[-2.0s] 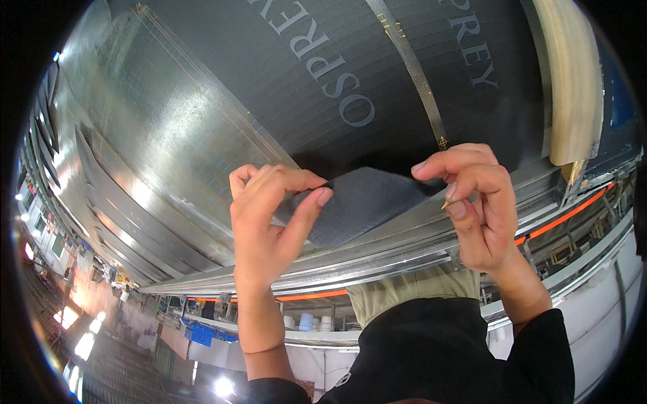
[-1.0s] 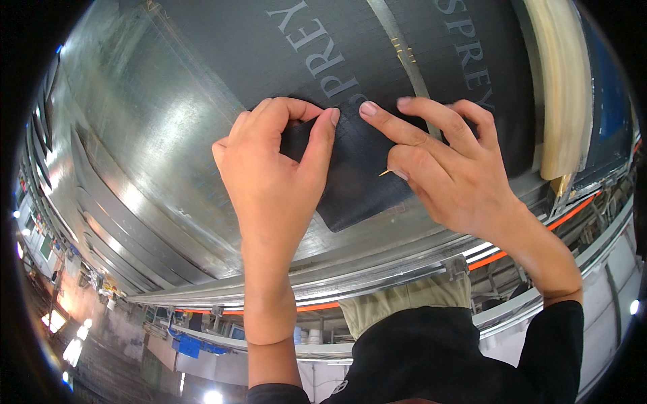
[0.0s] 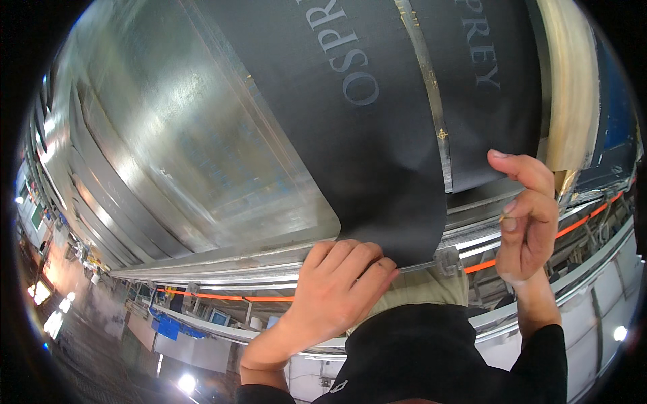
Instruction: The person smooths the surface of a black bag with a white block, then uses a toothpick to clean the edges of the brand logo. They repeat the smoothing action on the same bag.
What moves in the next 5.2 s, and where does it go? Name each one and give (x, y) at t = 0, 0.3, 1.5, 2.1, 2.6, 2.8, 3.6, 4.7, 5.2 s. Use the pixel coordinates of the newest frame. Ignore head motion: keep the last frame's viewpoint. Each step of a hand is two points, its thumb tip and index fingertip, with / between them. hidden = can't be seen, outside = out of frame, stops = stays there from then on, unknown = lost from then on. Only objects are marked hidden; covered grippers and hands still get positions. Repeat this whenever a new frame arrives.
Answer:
black Osprey fabric panel: (344, 71) (354, 74) (345, 46) (346, 47) (354, 63) (359, 68) (305, 27) stops
toothpick: (502, 217) (475, 228) (387, 176) (430, 204) (463, 227) (474, 278) outside hidden hidden
printing frame with blue mesh screen: (613, 116) (613, 116) (613, 116) (613, 116) (613, 116) (613, 116) (613, 116) (561, 28) (563, 27)
pale wooden squeegee: (569, 81) (569, 81) (569, 81) (569, 81) (569, 81) (569, 81) (569, 81) (554, 56) (573, 64)
left hand: (389, 277)/(389, 265) (391, 266)/(398, 255) (335, 111)/(317, 110) (338, 123)/(324, 121) (362, 193)/(356, 191) (371, 215)/(364, 211) (359, 279)/(341, 263) (475, 60)/(441, 68) (495, 60)/(476, 89)
right hand: (504, 210)/(510, 209) (477, 224)/(482, 220) (415, 164)/(416, 170) (416, 188)/(431, 185) (469, 214)/(475, 215) (464, 235)/(470, 235) outside unknown

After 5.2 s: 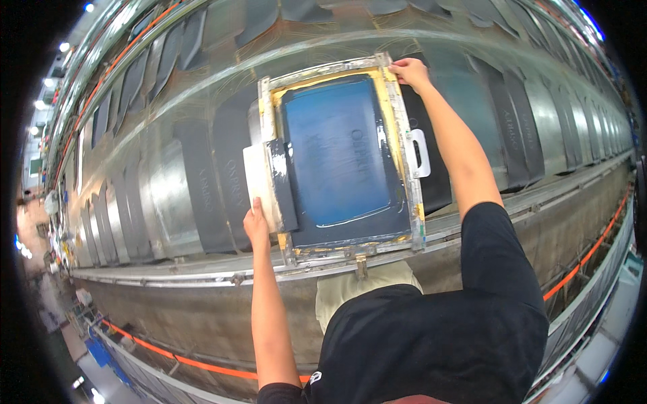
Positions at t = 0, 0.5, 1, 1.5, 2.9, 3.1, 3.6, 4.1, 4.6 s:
printing frame with blue mesh screen: (340, 157) (339, 157) (247, 171) (238, 175) stops
pale wooden squeegee: (265, 188) (268, 188) (182, 208) (173, 216) (205, 150) (217, 140) (235, 261) (228, 244) (212, 163)
left hand: (255, 198)/(265, 212) (263, 194)/(281, 199) (185, 208)/(203, 206) (182, 219)/(190, 216) (203, 155)/(211, 138) (213, 150)/(218, 136) (229, 262)/(231, 249) (219, 243)/(225, 228) (207, 173)/(215, 159)
right hand: (391, 67)/(395, 65) (415, 126)/(410, 124) (311, 135)/(310, 130) (300, 144)/(300, 138) (299, 149)/(299, 143) (304, 148)/(303, 142) (301, 140)/(300, 136) (301, 145)/(301, 140) (250, 131)/(256, 108)

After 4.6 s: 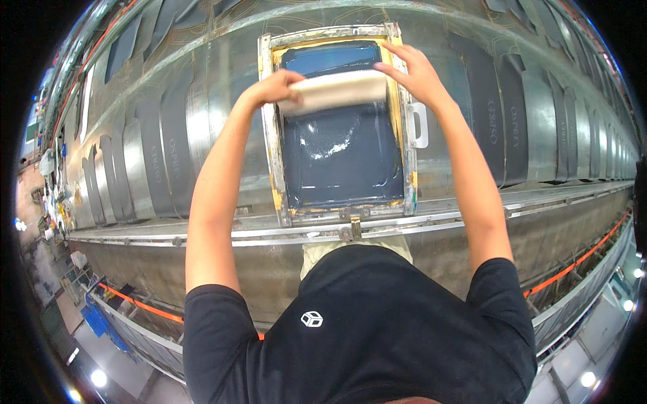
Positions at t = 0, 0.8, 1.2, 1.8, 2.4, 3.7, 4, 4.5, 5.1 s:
pale wooden squeegee: (334, 92) (351, 184) (346, 99) (347, 126) (347, 103) (347, 173) (339, 110) (347, 117) (349, 124)
left hand: (302, 104)/(311, 90) (309, 193)/(321, 175) (303, 111)/(318, 94) (314, 127)/(319, 119) (311, 114)/(318, 101) (322, 186)/(319, 169) (316, 123)/(315, 111) (311, 120)/(318, 113) (311, 134)/(321, 121)
right hand: (387, 69)/(391, 49) (388, 185)/(379, 169) (384, 105)/(377, 90) (384, 130)/(380, 116) (384, 106)/(379, 94) (378, 179)/(382, 164) (377, 115)/(384, 105) (385, 120)/(378, 105) (388, 129)/(382, 113)

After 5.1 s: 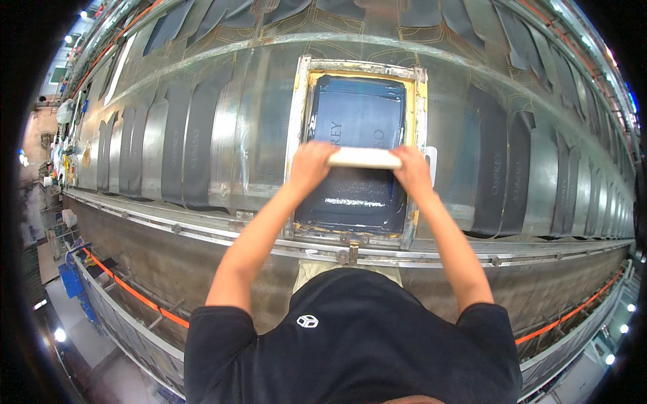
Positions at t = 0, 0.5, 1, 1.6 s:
pale wooden squeegee: (362, 159) (369, 114) (350, 226) (356, 151)
left hand: (326, 161)/(337, 151) (339, 114)/(343, 107) (314, 223)/(325, 215) (330, 157)/(330, 147)
right hand: (396, 168)/(393, 153) (396, 122)/(397, 112) (383, 234)/(378, 220) (383, 158)/(391, 150)

